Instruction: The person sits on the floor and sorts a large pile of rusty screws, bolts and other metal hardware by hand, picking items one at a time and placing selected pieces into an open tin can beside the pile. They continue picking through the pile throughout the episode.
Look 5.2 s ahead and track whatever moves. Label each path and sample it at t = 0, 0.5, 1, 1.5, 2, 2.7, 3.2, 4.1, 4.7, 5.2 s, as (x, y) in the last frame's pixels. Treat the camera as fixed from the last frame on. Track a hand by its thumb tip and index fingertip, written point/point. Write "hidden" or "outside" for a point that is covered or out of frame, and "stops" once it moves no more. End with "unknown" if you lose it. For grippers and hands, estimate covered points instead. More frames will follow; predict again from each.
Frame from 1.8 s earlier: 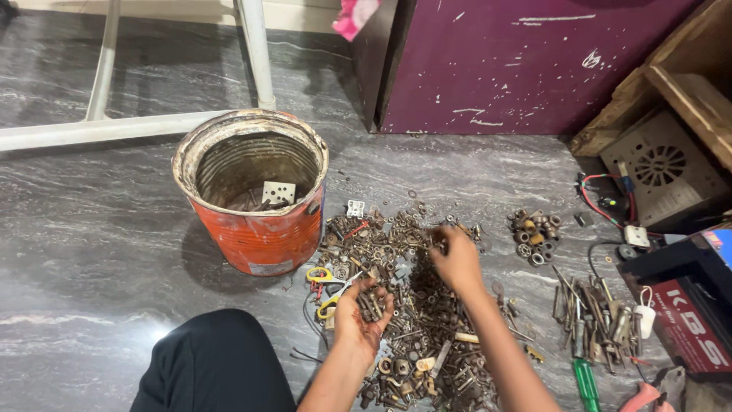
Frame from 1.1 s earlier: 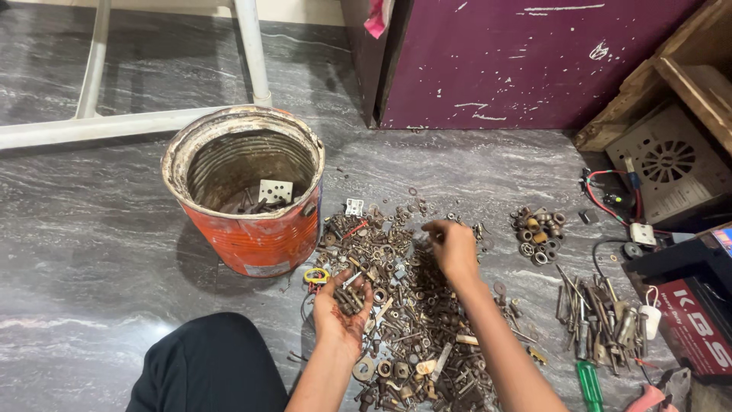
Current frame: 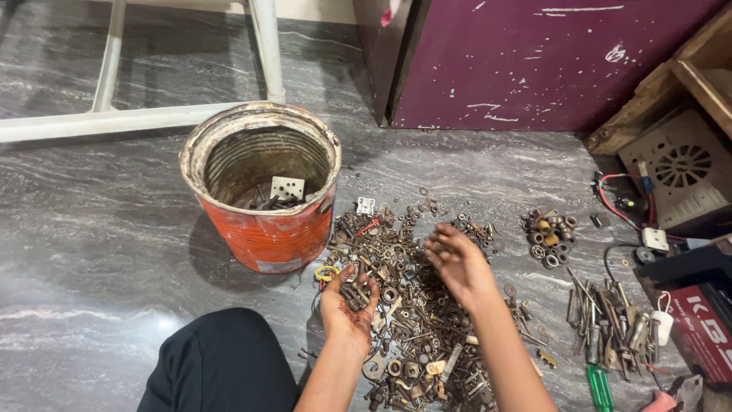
handful of rusty bolts: (355, 296) (355, 296) (353, 307) (372, 330) (376, 337) (376, 323) (380, 319) (378, 340) (366, 317) (357, 313)
left hand: (339, 276)/(352, 269) (341, 277)/(352, 271) (336, 286)/(353, 281) (356, 304)/(378, 303) (369, 306)/(382, 305) (362, 305)/(374, 302) (360, 298)/(378, 297) (359, 309)/(380, 305) (350, 298)/(361, 297) (344, 293)/(352, 289)
right hand: (438, 238)/(433, 227) (392, 248)/(394, 235) (420, 280)/(423, 278) (462, 333)/(454, 336) (392, 332)/(384, 315) (358, 285)/(357, 274) (325, 257)/(331, 242) (390, 327)/(377, 319) (364, 276)/(365, 266) (374, 240)/(378, 232)

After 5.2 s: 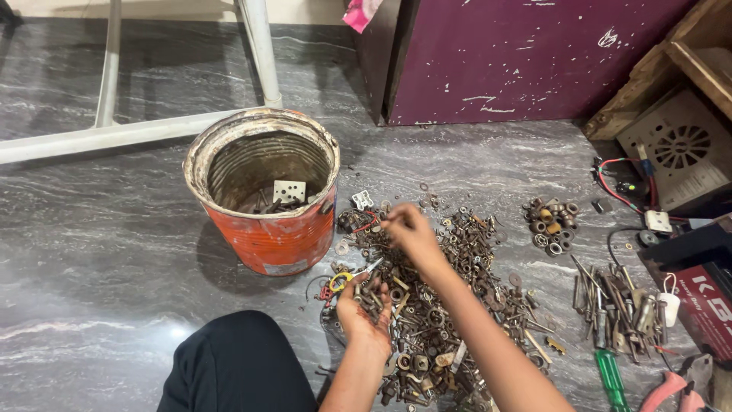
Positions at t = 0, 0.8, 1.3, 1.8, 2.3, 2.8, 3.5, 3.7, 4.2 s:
handful of rusty bolts: (369, 299) (366, 301) (394, 313) (376, 301) (368, 303) (380, 333) (370, 353) (357, 334) (344, 324)
left hand: (356, 281)/(363, 276) (351, 286)/(359, 280) (373, 291)/(389, 284) (359, 281)/(370, 278) (353, 285)/(363, 280) (362, 304)/(379, 299) (354, 317)/(377, 316) (345, 299)/(363, 297) (333, 290)/(347, 288)
right hand: (381, 226)/(386, 220) (475, 231)/(462, 231) (412, 288)/(392, 297) (376, 229)/(378, 224) (389, 262)/(397, 256) (410, 329)/(414, 312) outside/(441, 350) outside/(438, 349) (461, 361)/(456, 341)

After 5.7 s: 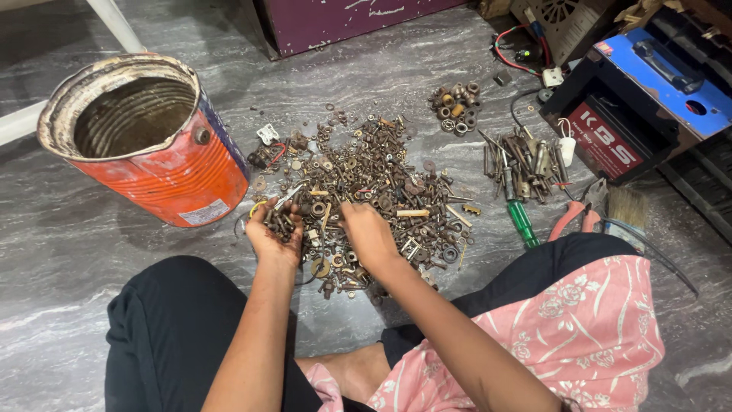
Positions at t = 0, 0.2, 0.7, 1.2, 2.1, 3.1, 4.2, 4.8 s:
handful of rusty bolts: (280, 222) (275, 222) (283, 222) (275, 230) (298, 268) (267, 262) (278, 253) (279, 252)
left hand: (261, 200)/(274, 194) (254, 200)/(268, 195) (266, 197)/(278, 190) (255, 202)/(268, 195) (271, 235)/(291, 226) (235, 242)/(250, 229) (251, 231)/(266, 220) (254, 230)/(269, 218)
right hand: (343, 225)/(346, 212) (339, 238)/(338, 208) (335, 214)/(338, 209) (345, 293)/(345, 276) (312, 263)/(324, 254) (313, 233)/(324, 222) (426, 274)/(408, 214) (405, 231)/(411, 218)

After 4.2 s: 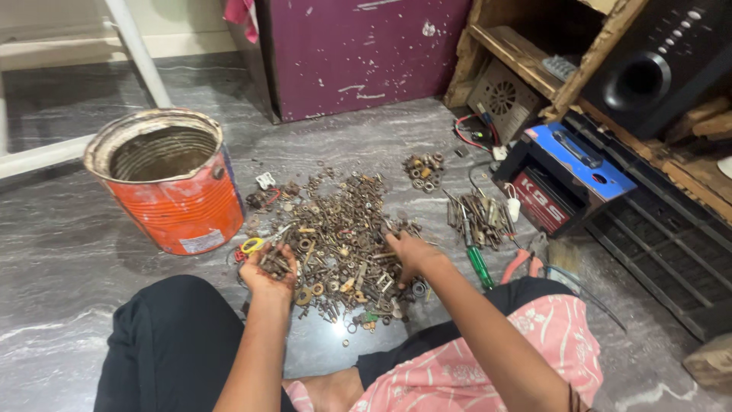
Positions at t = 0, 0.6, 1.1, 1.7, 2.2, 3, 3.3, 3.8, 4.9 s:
handful of rusty bolts: (274, 264) (276, 263) (272, 259) (275, 262) (278, 262) (292, 261) (292, 254) (294, 252) (292, 244)
cream plastic tube: (384, 255) (381, 245) (348, 250) stops
left hand: (254, 243)/(268, 234) (256, 242)/(270, 233) (255, 238)/(265, 231) (260, 240)/(270, 233) (256, 241)/(268, 234) (275, 228)/(292, 221) (274, 234)/(286, 229) (278, 235)/(287, 228) (277, 225)/(286, 220)
right hand: (401, 291)/(387, 240) (384, 253)/(390, 243) (395, 229)/(394, 221) (379, 247)/(380, 237) (378, 268)/(373, 252) (295, 255)/(283, 243) (308, 231)/(305, 218) (547, 179)/(530, 49) (434, 47)/outside

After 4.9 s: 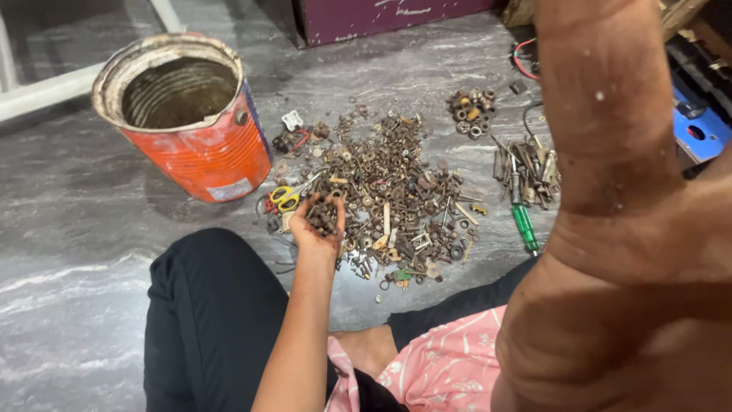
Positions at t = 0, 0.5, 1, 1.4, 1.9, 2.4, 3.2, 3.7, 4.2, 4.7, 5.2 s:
handful of rusty bolts: (323, 216) (327, 219) (324, 221) (324, 211) (312, 203) (314, 203) (319, 206) (327, 204) (328, 203) (328, 205) (332, 208)
left hand: (306, 195)/(316, 190) (309, 197)/(320, 193) (307, 206)/(318, 200) (308, 189)/(320, 186) (298, 175)/(313, 173) (300, 180)/(314, 178) (305, 185)/(317, 181) (312, 182)/(324, 181) (312, 182)/(325, 180) (312, 184)/(325, 182) (316, 187)/(330, 185)

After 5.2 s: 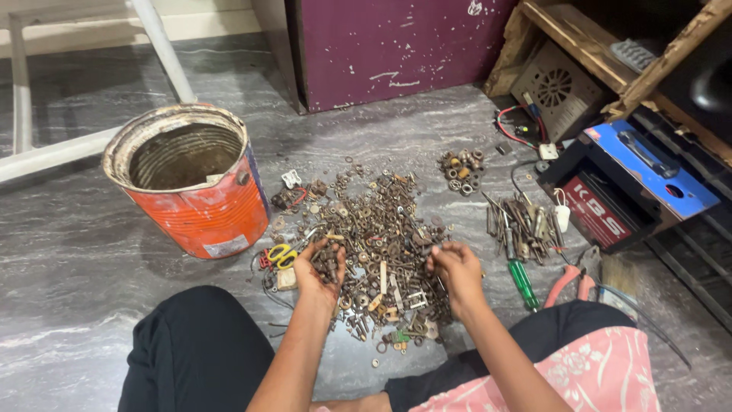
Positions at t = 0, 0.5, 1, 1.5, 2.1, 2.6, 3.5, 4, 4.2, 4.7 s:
handful of rusty bolts: (327, 262) (343, 287) (350, 282) (360, 273) (366, 276) (361, 270) (358, 256) (354, 240) (356, 239) (345, 238)
dark grey metal rod: hidden (424, 247) (411, 249) (393, 250) (385, 254) (413, 219) (452, 171) (492, 135) hidden hidden
left hand: (310, 240)/(326, 237) (331, 265)/(343, 262) (338, 258)/(351, 257) (347, 254)/(360, 249) (353, 253)/(366, 251) (348, 242)/(362, 239) (344, 232)/(360, 229) (340, 217)/(357, 214) (342, 216)/(358, 213) (331, 211)/(348, 209)
right hand: (435, 249)/(442, 246) (429, 250)/(434, 241) (419, 252)/(423, 245) (403, 253)/(405, 245) (400, 252)/(397, 240) (376, 261)/(379, 241) (456, 164)/(460, 160) (476, 140)/(482, 133) (389, 209)/(378, 188) (374, 230)/(370, 228)

